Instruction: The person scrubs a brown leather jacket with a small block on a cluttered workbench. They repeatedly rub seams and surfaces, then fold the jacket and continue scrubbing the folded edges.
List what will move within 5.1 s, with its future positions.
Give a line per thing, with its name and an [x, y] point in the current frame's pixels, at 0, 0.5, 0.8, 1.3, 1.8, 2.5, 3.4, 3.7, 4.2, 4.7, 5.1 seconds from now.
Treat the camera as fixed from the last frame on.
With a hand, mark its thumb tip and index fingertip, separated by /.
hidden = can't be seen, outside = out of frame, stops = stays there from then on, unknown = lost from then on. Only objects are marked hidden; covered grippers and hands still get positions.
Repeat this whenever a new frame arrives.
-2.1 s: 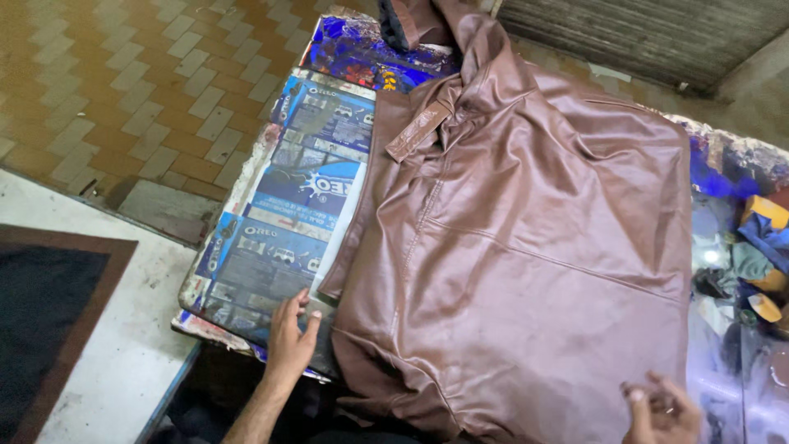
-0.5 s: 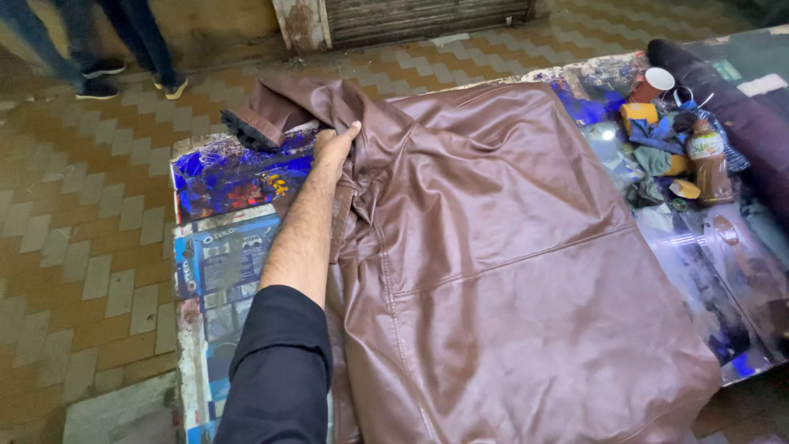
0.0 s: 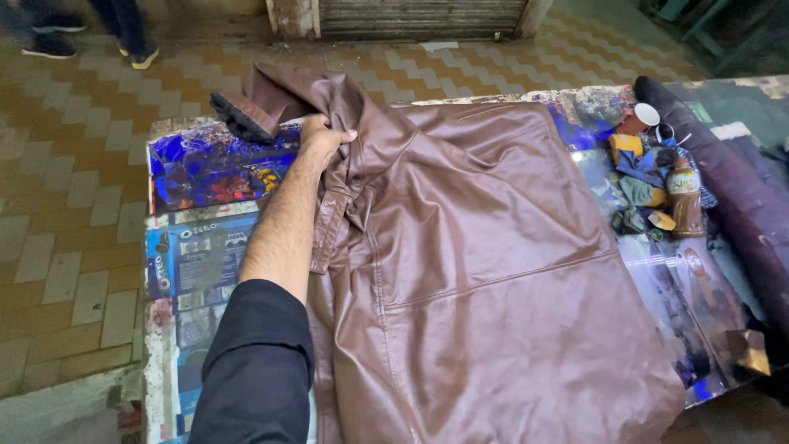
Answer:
brown leather jacket: [481, 277] [458, 286] [389, 291] [347, 323] [350, 328] [355, 328] [304, 256] [303, 265] [326, 280] [376, 250] [425, 244]
left hand: [354, 135]/[332, 119] [316, 142]/[290, 121] [167, 171]/[116, 154] outside [73, 261]/[52, 255] [148, 232]/[137, 225] [15, 235]/outside [99, 318]/[83, 300] outside/[419, 437] [448, 421]/[439, 399] [519, 408]/[511, 389]

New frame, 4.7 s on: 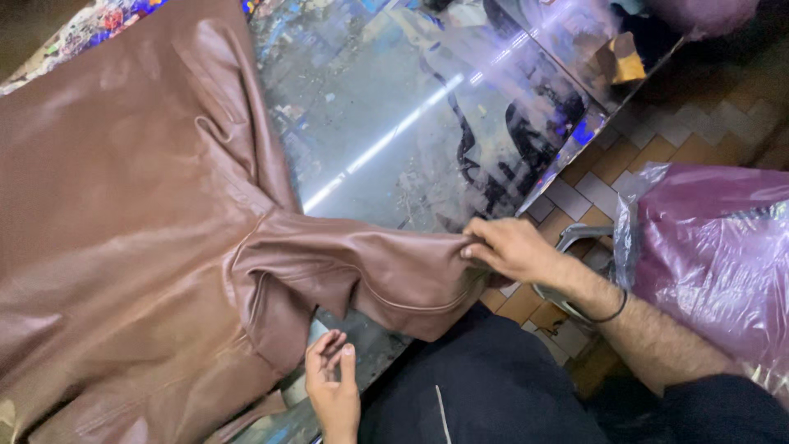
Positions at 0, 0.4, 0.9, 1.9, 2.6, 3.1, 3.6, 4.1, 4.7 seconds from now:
brown leather jacket: [160, 247] [183, 221] [223, 198] [264, 186] [259, 203] [255, 196] [248, 224] [242, 238] [227, 282]
left hand: [347, 345]/[333, 330] [399, 304]/[384, 291] [514, 192]/[504, 175] [558, 166]/[544, 158] [560, 168]/[537, 179] [567, 163]/[551, 155] [623, 188]/[608, 174] [472, 249]/[462, 247] [328, 386]/[329, 384]
right hand: [463, 250]/[469, 236] [527, 113]/[519, 93] [544, 163]/[537, 156] [574, 138]/[540, 151] [556, 135]/[555, 133] [578, 175]/[573, 141] [585, 135]/[586, 121] [569, 144]/[558, 130] [552, 110]/[545, 114]

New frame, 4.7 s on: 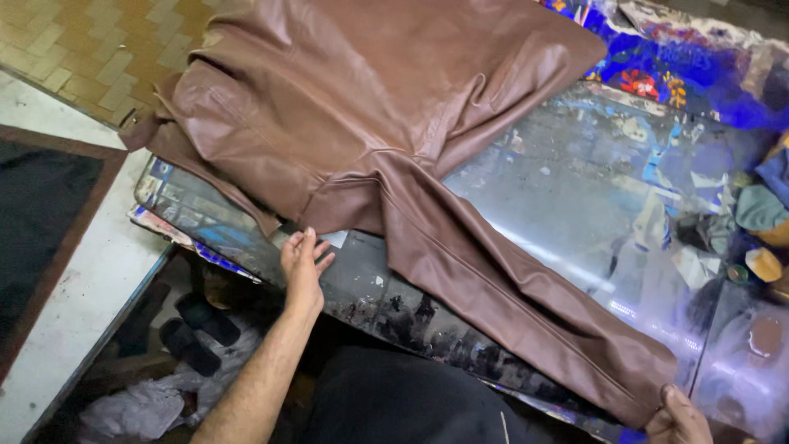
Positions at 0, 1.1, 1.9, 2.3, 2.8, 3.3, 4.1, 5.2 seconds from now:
brown leather jacket: [364, 117] [328, 101] [313, 78] [337, 69] [336, 62] [338, 56] [336, 68] [325, 79]
left hand: [308, 231]/[309, 233] [281, 215]/[274, 196] [306, 233]/[318, 223] [395, 157]/[404, 162] [368, 161]/[374, 140] [389, 156]/[398, 143] [411, 229]/[434, 187] [462, 267]/[473, 222]
right hand: [661, 370]/[653, 363] [600, 323]/[644, 309] [437, 285]/[460, 252] [392, 228]/[391, 211] [387, 222]/[397, 197] [378, 224]/[400, 187] [446, 250]/[489, 215] [487, 202]/[493, 198]

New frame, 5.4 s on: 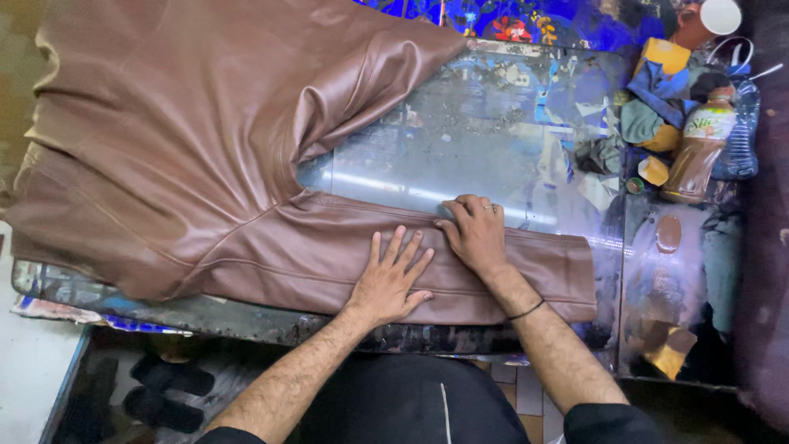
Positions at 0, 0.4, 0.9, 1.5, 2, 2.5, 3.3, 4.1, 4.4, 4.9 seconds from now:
small stained yellow sponge block: [669, 350] [669, 350] [669, 350] [718, 324] [683, 288] [681, 315] [524, 262] [519, 262] [540, 279] [561, 243]
left hand: [430, 298]/[429, 251] [380, 271]/[374, 228] [407, 274]/[395, 228] [584, 304]/[594, 259] [585, 304]/[592, 257] [567, 303]/[581, 260] [480, 293]/[491, 237] [470, 292]/[481, 234] [470, 291]/[481, 236] [456, 289]/[466, 237]
right hand: [443, 228]/[449, 212] [440, 304]/[444, 249] [496, 294]/[509, 247] [701, 327]/[726, 316] [679, 291]/[680, 280] [685, 327]/[680, 314] [547, 280]/[541, 268] [526, 277]/[519, 270] [538, 292]/[529, 284] [568, 254]/[559, 249]

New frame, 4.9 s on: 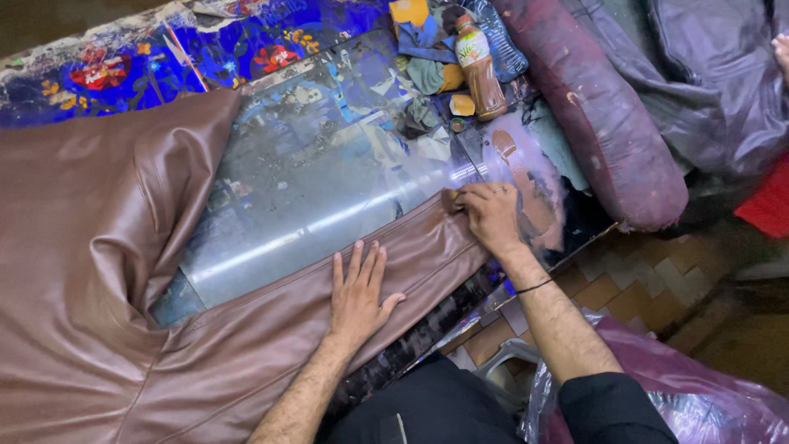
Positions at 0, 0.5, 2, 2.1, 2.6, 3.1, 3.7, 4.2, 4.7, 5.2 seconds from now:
small stained yellow sponge block: [454, 201] [453, 226] [404, 231] [428, 216] [430, 219] [446, 225] [495, 259] [476, 241] [390, 238] [367, 253]
left hand: [404, 298]/[381, 249] [403, 298]/[381, 250] [395, 312]/[363, 257] [394, 313]/[362, 257] [383, 314]/[356, 261] [364, 298]/[348, 269] [387, 240]/[388, 232] [342, 284]/[342, 292] [334, 436]/[330, 418] [313, 312]/[309, 290]
right hand: [464, 207]/[456, 208] [473, 226]/[465, 225] [432, 227]/[423, 217] [437, 224]/[429, 214] [453, 221]/[447, 205] [441, 231]/[445, 215] [487, 261]/[495, 245] [467, 250]/[476, 227] [406, 247]/[400, 231] [387, 257]/[378, 245]

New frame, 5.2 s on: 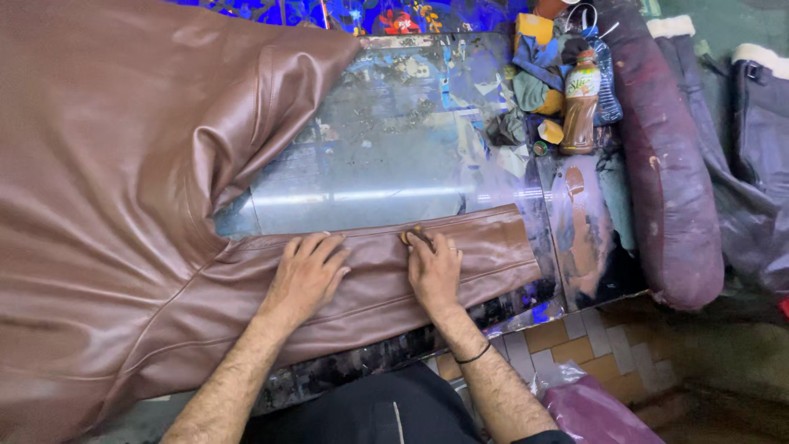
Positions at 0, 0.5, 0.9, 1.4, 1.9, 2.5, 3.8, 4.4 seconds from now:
small stained yellow sponge block: [412, 237] [400, 236] [493, 216] [476, 225] [399, 231] [441, 227] [318, 239] [266, 237]
left hand: [346, 276]/[348, 254] [340, 276]/[341, 251] [338, 274]/[340, 252] [329, 276]/[325, 244] [322, 280]/[309, 231] [317, 281]/[304, 233] [264, 271]/[246, 239] [266, 275]/[234, 240]
right hand: [423, 248]/[419, 233] [410, 250]/[407, 236] [497, 226]/[493, 214] [467, 237]/[471, 220] [395, 243]/[388, 230] [437, 234]/[438, 222] [317, 259]/[309, 239] [281, 266]/[271, 240]

